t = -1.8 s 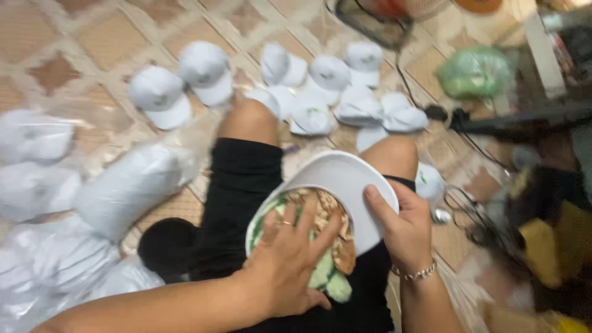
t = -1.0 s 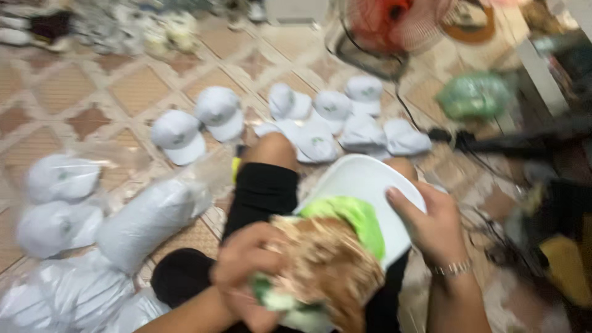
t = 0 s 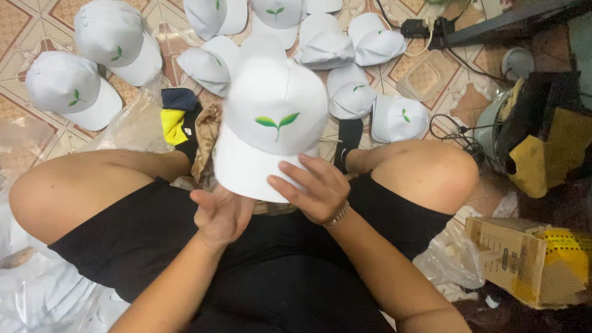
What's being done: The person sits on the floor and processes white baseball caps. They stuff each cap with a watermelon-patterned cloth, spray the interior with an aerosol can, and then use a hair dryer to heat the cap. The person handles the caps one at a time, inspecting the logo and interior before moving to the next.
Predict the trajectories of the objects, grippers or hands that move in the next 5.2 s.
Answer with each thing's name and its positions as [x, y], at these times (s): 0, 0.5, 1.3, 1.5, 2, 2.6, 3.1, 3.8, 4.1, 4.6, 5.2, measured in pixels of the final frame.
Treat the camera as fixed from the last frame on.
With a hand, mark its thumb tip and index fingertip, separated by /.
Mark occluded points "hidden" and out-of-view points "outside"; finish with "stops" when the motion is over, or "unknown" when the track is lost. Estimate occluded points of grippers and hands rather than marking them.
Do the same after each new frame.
white baseball cap with green sprout logo: [271, 128] [168, 126] [158, 139] [118, 162] outside outside outside outside outside outside outside
silver aerosol can: [432, 160] [432, 160] [425, 157] [420, 225] [374, 170] [310, 91] [211, 157] [83, 237] [32, 223] outside outside
left hand: [222, 184]/[247, 151] [135, 142]/[135, 109] [127, 128]/[130, 89] [92, 180]/[100, 110] outside outside outside outside outside outside outside
right hand: [280, 181]/[270, 174] [503, 170]/[530, 162] [452, 162]/[501, 151] [513, 235]/[498, 165] [408, 162]/[366, 134] [300, 103]/[304, 45] [154, 157]/[155, 56] outside outside unknown

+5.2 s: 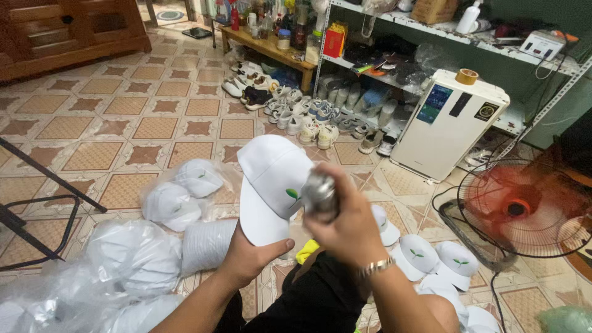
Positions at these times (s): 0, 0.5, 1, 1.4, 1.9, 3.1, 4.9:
white baseball cap with green sprout logo: [273, 187] [273, 176] [274, 166] [295, 182] [296, 191] [295, 199] hidden
silver aerosol can: [322, 203] [341, 234] [399, 267] [349, 257] [342, 260] [346, 262] outside
left hand: [291, 242]/[284, 211] [273, 215]/[265, 192] [260, 220]/[277, 208] [278, 229]/[299, 224] [281, 238]/[303, 234] [284, 244]/[304, 241] unknown
right hand: [312, 208]/[321, 165] [332, 235]/[346, 200] [402, 239]/[405, 222] [328, 228]/[349, 191] [315, 223]/[329, 186] [319, 231]/[327, 192] outside

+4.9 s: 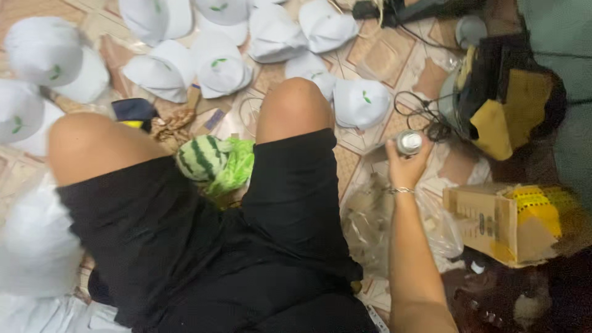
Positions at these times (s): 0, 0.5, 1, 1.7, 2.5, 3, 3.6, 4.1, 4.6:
white baseball cap with green sprout logo: hidden hidden hidden outside [106, 5] [229, 205] [237, 212] [232, 207] [229, 212]
silver aerosol can: [400, 146] [391, 159] hidden hidden hidden [322, 208] stops
cardboard strip with blue print: [213, 120] [213, 120] [213, 120] [217, 115] [328, 124] [376, 202] [211, 197] [212, 196] [215, 211]
right hand: [390, 141]/[423, 129] [379, 164]/[413, 159] [352, 103]/[364, 76] [227, 124]/[228, 122] [320, 121]/[318, 112] [352, 202]/[360, 181] [223, 199]/[217, 184] [227, 196]/[220, 182] [234, 211]/[228, 201]

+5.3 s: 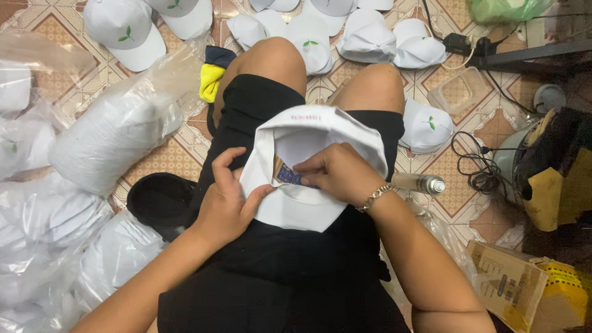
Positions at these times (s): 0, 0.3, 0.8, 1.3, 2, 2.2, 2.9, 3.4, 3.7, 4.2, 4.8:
white baseball cap with green sprout logo: [313, 166] [315, 162] [323, 168] [320, 178] [311, 169] [313, 165] [336, 155] [323, 155] [322, 159] [324, 158] [318, 155]
cardboard strip with blue print: [290, 174] [292, 174] [296, 180] [292, 189] [287, 186] [292, 186] [308, 179] [320, 174] stops
left hand: [268, 187]/[238, 150] [268, 192]/[238, 154] [273, 201]/[245, 166] [273, 200]/[249, 144] [276, 177]/[236, 124] [278, 169]/[236, 114] [286, 165]/[240, 121] [277, 158]/[247, 117] [280, 160]/[255, 121] [278, 156]/[257, 120] [270, 158]/[256, 115]
right hand: [304, 183]/[297, 171] [310, 182]/[302, 160] [312, 189]/[303, 170] [308, 200]/[291, 184] [297, 221]/[298, 193] [300, 225]/[298, 197] [343, 172]/[356, 160] [346, 169]/[349, 171] [353, 171]/[360, 168] [354, 171]/[358, 172] [346, 164]/[353, 161]

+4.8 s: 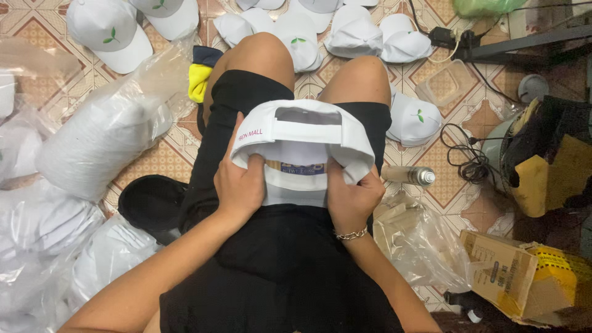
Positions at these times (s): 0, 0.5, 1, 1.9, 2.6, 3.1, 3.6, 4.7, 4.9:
white baseball cap with green sprout logo: [303, 151] [307, 152] [312, 149] [303, 161] [296, 159] [297, 158] [300, 151] [269, 230] [276, 219]
left hand: [256, 156]/[240, 114] [264, 156]/[243, 113] [269, 160]/[244, 114] [257, 162]/[278, 139] [255, 160]/[280, 135] [260, 181]/[290, 147] [292, 187]/[294, 151] [240, 186]/[268, 184] [236, 168]/[248, 171]
right hand: [331, 159]/[338, 156] [335, 162]/[345, 156] [334, 154]/[342, 148] [365, 167]/[343, 145] [339, 157]/[326, 144] [319, 184]/[307, 151] [307, 181]/[308, 153] [377, 158]/[346, 137] [356, 178]/[334, 167]

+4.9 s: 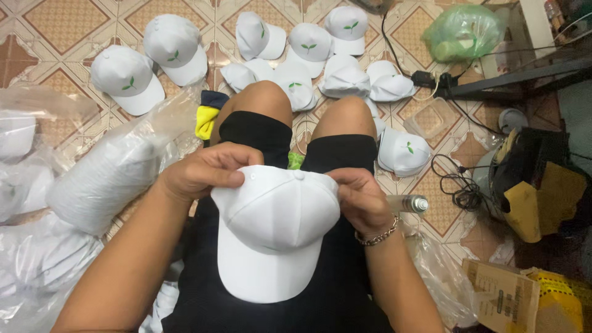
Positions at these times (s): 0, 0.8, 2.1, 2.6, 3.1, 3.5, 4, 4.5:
white baseball cap with green sprout logo: [275, 228] [272, 240] [315, 140] [286, 146] [306, 68] [348, 30] [240, 9] outside
left hand: [241, 179]/[251, 183] [217, 190]/[250, 189] [252, 133]/[280, 122] [252, 143]/[273, 142] [237, 71]/[264, 84] [201, 11]/[209, 20] [193, 20]/[194, 17] [174, 37]/[174, 33]
right hand: [345, 191]/[325, 183] [340, 202]/[307, 198] [358, 142]/[320, 123] [346, 179]/[313, 175] [370, 127]/[343, 116] [403, 80]/[389, 67] [276, 39]/[265, 39] [287, 65]/[292, 60]

